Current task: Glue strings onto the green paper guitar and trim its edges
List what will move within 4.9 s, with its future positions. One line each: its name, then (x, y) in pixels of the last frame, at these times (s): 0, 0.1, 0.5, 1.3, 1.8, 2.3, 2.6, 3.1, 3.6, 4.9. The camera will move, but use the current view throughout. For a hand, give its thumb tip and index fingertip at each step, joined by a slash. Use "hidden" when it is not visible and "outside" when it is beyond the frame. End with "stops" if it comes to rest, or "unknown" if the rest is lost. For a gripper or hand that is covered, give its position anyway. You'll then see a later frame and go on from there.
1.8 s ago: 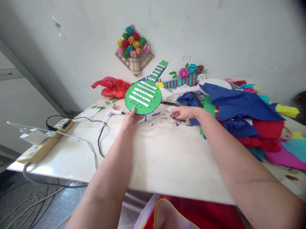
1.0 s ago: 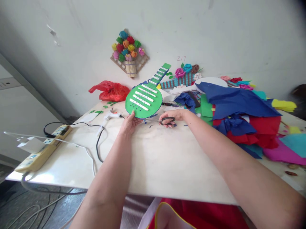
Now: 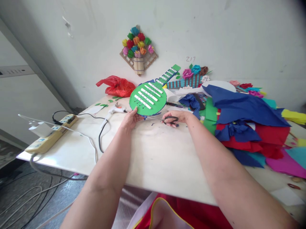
black-handled scissors: (165, 120) (166, 120) (171, 118) (163, 121) (163, 121) (162, 121) (163, 121) (162, 121) (161, 120) (164, 121)
right hand: (164, 124)/(164, 124) (165, 123)/(165, 124) (170, 121)/(169, 122) (161, 124)/(161, 125) (162, 123)/(161, 126) (162, 124)/(159, 125) (162, 123)/(160, 126) (162, 123)/(159, 125) (160, 122)/(158, 124) (163, 123)/(161, 126)

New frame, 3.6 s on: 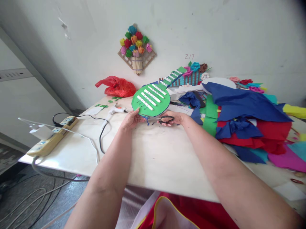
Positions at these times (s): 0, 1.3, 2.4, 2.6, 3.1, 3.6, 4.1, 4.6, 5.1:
green paper guitar: (152, 98) (152, 98) (150, 97) (148, 97) (144, 97) (142, 98) (141, 98) (145, 99) (145, 101)
black-handled scissors: (161, 119) (164, 120) (161, 119) (165, 118) (159, 107) (159, 113) (159, 112) (159, 114) (158, 115)
left hand: (139, 109)/(142, 112) (138, 110)/(141, 113) (138, 108)/(140, 111) (137, 107)/(139, 110) (133, 107)/(137, 109) (132, 107)/(135, 108) (132, 106)/(135, 108) (135, 107)/(137, 108) (135, 107)/(137, 108)
right hand: (160, 121)/(158, 123) (163, 122)/(162, 125) (160, 123)/(160, 123) (163, 122)/(163, 123) (160, 112)/(161, 105) (161, 114)/(159, 107) (162, 113)/(160, 106) (159, 115)/(156, 108) (158, 115)/(156, 110)

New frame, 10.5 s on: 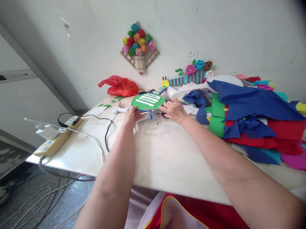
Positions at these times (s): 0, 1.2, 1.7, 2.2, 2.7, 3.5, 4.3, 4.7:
green paper guitar: (149, 100) (149, 100) (149, 100) (149, 100) (150, 100) (148, 100) (150, 99) (153, 92)
black-handled scissors: (163, 114) (161, 114) (160, 114) (160, 114) (161, 115) (157, 121) (162, 118) (163, 121)
right hand: (163, 112)/(161, 108) (161, 115)/(160, 108) (160, 116)/(159, 108) (160, 117)/(159, 110) (162, 114)/(160, 110) (158, 125)/(158, 120) (164, 121)/(160, 117) (161, 102)/(162, 108)

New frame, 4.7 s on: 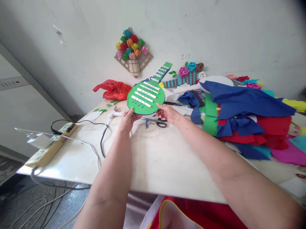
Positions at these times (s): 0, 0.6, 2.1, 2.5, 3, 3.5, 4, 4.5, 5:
left hand: (134, 108)/(137, 111) (147, 114)/(148, 118) (139, 109)/(142, 114) (138, 110)/(141, 115) (138, 110)/(141, 114) (139, 110)/(142, 113) (143, 109)/(147, 113) (131, 107)/(135, 110) (123, 109)/(132, 109)
right hand: (156, 105)/(157, 111) (154, 107)/(155, 111) (153, 111)/(152, 118) (151, 115)/(153, 119) (151, 117)/(151, 120) (151, 111)/(153, 117) (151, 111)/(153, 117) (153, 113)/(156, 118) (154, 116)/(157, 120)

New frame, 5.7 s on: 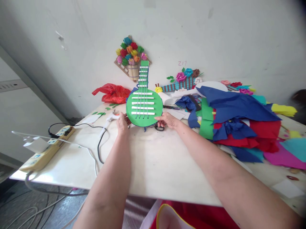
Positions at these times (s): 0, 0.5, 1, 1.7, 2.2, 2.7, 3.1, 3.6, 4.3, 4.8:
green paper guitar: (144, 104) (144, 104) (146, 105) (146, 105) (144, 106) (146, 109) (146, 112) stops
left hand: (121, 112)/(128, 114) (127, 111)/(131, 110) (125, 112)/(129, 110) (130, 112)/(130, 107) (128, 114)/(127, 109) stops
right hand: (155, 119)/(158, 123) (154, 120)/(158, 124) (157, 118)/(160, 121) (157, 118)/(159, 121) (154, 116)/(157, 123) (166, 102)/(163, 111) (163, 103)/(162, 111) (162, 104)/(161, 110) (163, 104)/(165, 111) (162, 108)/(163, 111)

